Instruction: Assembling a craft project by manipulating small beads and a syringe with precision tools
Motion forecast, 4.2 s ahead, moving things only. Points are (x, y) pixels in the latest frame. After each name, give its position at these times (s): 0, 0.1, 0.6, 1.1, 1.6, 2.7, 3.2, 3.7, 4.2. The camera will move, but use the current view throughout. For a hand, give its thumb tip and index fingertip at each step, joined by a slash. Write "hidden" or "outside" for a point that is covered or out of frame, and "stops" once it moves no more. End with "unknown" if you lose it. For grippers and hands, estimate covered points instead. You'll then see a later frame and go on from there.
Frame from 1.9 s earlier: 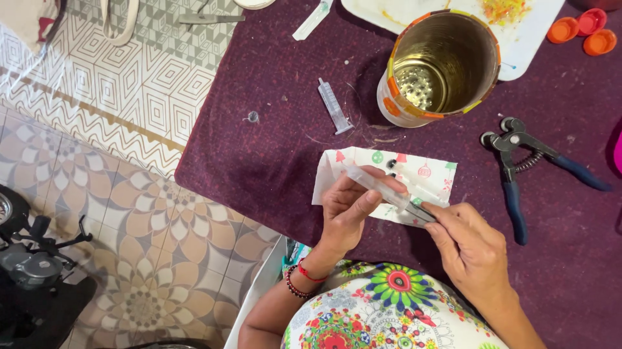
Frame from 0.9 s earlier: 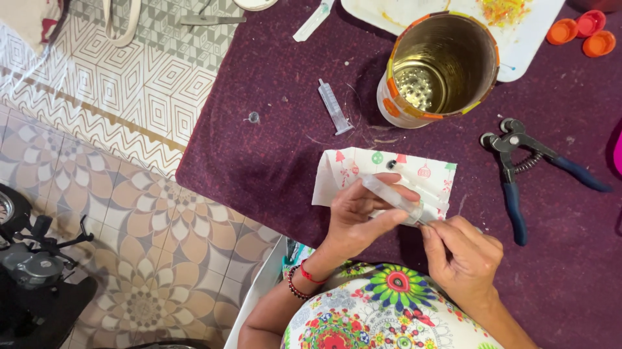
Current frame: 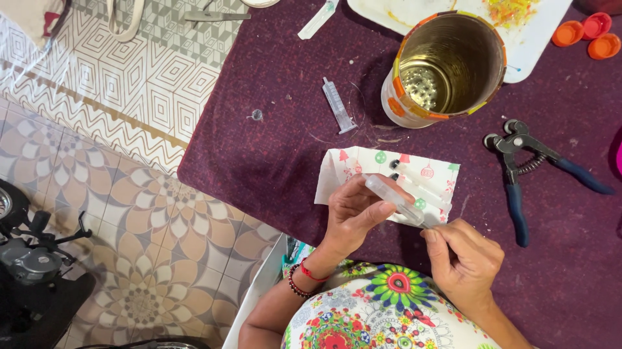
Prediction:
clear plastic syringe barrel: (393, 198) (389, 197) (382, 189) (387, 193) (395, 202) (394, 195) (393, 193) (392, 192) (388, 191)
left hand: (392, 205)/(400, 195) (385, 203)/(392, 191) (375, 189)/(381, 183) (378, 196)/(392, 192) (386, 204)/(402, 201) (398, 205)/(395, 158) (392, 204)/(390, 153) (390, 205)/(390, 154) (386, 202)/(387, 155)
right hand: (433, 229)/(425, 236) (432, 230)/(425, 236) (428, 227)/(427, 219) (426, 232)/(418, 231) (426, 236)/(401, 235) (420, 222)/(414, 244) (421, 224)/(415, 246) (420, 226)/(416, 250) (421, 230)/(417, 253)

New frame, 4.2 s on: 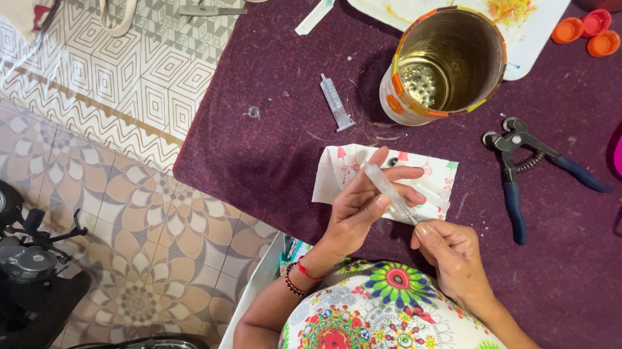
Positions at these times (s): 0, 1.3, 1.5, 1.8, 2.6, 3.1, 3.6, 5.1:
clear plastic syringe barrel: (387, 189) (374, 180) (375, 181) (374, 180) (378, 183) stops
metal tweezers: (413, 220) (410, 221) (410, 221) (410, 220) (417, 242) (411, 235) (411, 237) (413, 224)
left hand: (384, 200)/(386, 153) (370, 189)/(376, 153) (371, 189)/(378, 154) (373, 189)/(376, 154) (373, 192)/(385, 156) (373, 195)/(383, 154) (377, 196)/(386, 161) (378, 193)/(377, 163)
right hand: (419, 228)/(415, 251) (419, 230)/(400, 239) (419, 230)/(401, 242) (418, 230)/(402, 238) (421, 233)/(405, 244) (416, 233)/(403, 240) (413, 235)/(414, 248) (411, 236)/(401, 221)

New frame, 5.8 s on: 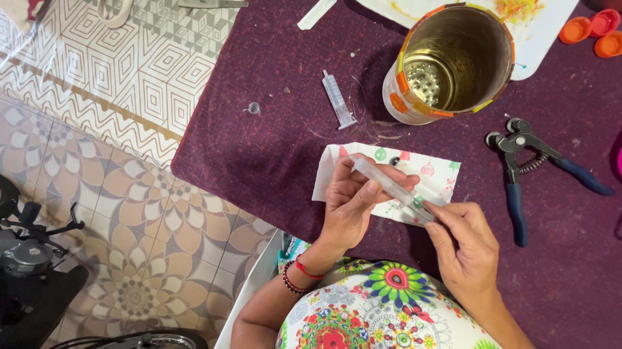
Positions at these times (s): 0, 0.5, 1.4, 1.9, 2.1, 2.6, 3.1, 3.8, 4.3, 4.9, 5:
clear plastic syringe barrel: (382, 181) (386, 186) (392, 191) (391, 191) (392, 192) (387, 188) (388, 191) stops
left hand: (375, 183)/(372, 166) (380, 188)/(377, 174) (387, 198)/(384, 183) (404, 210)/(382, 178) (405, 212)/(384, 170) (397, 203)/(381, 165) (401, 206)/(377, 178) (400, 210)/(389, 160) (399, 214)/(386, 158) (398, 213)/(382, 155) (395, 211)/(378, 153)
right hand: (431, 225)/(431, 204) (429, 223)/(431, 198) (429, 218)/(425, 210) (427, 221)/(424, 222) (429, 222)/(425, 223) (432, 222)/(430, 209) (423, 221)/(428, 217) (422, 223)/(421, 210) (425, 220)/(422, 223) (428, 220)/(425, 225) (425, 220)/(422, 219)

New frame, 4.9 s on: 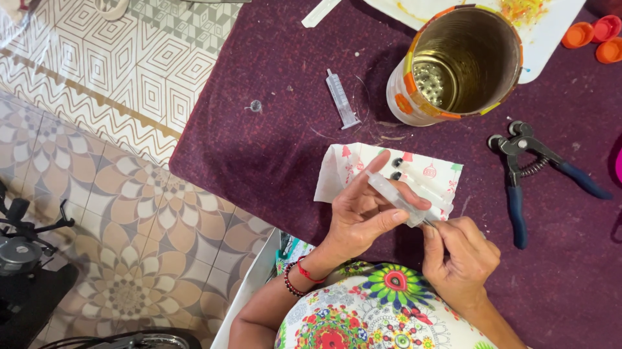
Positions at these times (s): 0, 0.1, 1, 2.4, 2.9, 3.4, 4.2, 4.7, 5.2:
metal tweezers: (429, 223) (428, 221) (413, 225) (411, 237) (407, 229) stops
left hand: (403, 214)/(388, 155) (401, 213)/(384, 153) (391, 202)/(393, 185) (392, 210)/(406, 175) (393, 206)/(396, 179) (399, 208)/(395, 186) (402, 210)/(398, 191) stops
right hand: (432, 222)/(428, 226) (429, 221)/(425, 220) (422, 236)/(399, 222) (418, 247)/(403, 247) (412, 237)/(395, 234) (412, 227)/(401, 222) (415, 224)/(406, 240) (417, 228)/(412, 249) (418, 229)/(413, 252)

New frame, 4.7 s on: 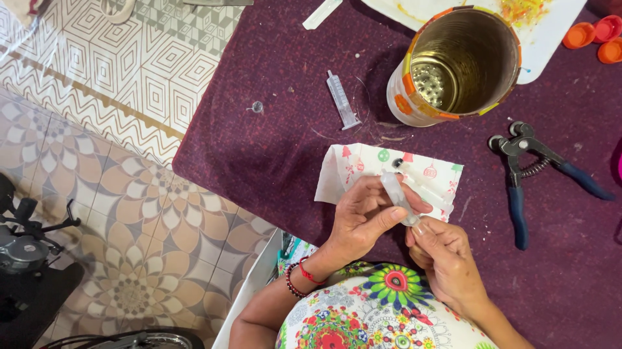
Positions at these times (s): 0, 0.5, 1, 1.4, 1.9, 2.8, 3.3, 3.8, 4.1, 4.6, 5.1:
clear plastic syringe barrel: (398, 198) (398, 199) (396, 199) (384, 190) (385, 190) (390, 192) stops
left hand: (401, 212)/(399, 188) (400, 212)/(399, 189) (395, 208)/(398, 190) (382, 199)/(387, 173) (383, 200)/(391, 175) (389, 199)/(395, 179) (391, 203)/(405, 175) (391, 203)/(400, 169) (393, 201)/(404, 168) (394, 200)/(405, 172) (393, 195)/(406, 198)
right hand: (417, 227)/(413, 248) (418, 229)/(413, 252) (418, 232)/(413, 254) (411, 234)/(394, 242) (418, 227)/(398, 233) (416, 227)/(397, 230) (413, 226)/(396, 236) (409, 224)/(403, 240) (408, 225)/(404, 241) (408, 227)/(406, 243) (410, 231)/(408, 248)

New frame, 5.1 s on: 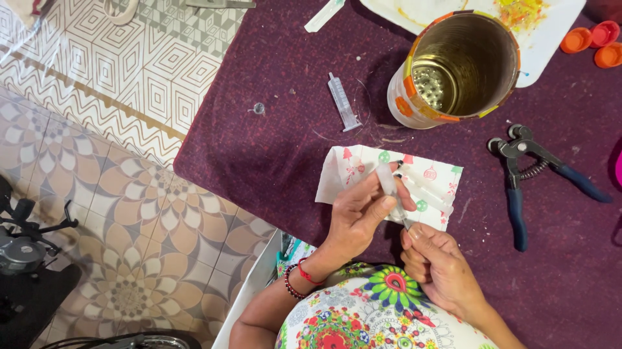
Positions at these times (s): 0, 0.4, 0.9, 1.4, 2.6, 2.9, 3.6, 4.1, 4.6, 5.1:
metal tweezers: (406, 224) (424, 221) (429, 223) (428, 223) (425, 225) (425, 228) (424, 230) (426, 232) (432, 230) (430, 228)
left hand: (395, 196)/(407, 199) (386, 197)/(385, 177) (390, 198)/(388, 178) (394, 201)/(387, 188) (399, 208)/(394, 195) (399, 210)/(390, 197) (398, 210)/(391, 195) (398, 210)/(391, 195) (392, 204)/(390, 183) (395, 202)/(386, 191)
right hand: (411, 232)/(409, 249) (424, 226)/(417, 215) (428, 225)/(432, 225) (425, 225)/(426, 226) (427, 226)/(427, 224) (427, 228)/(426, 228) (427, 231)/(427, 230) (430, 231)/(427, 233) (427, 227)/(429, 223) (424, 230)/(429, 223)

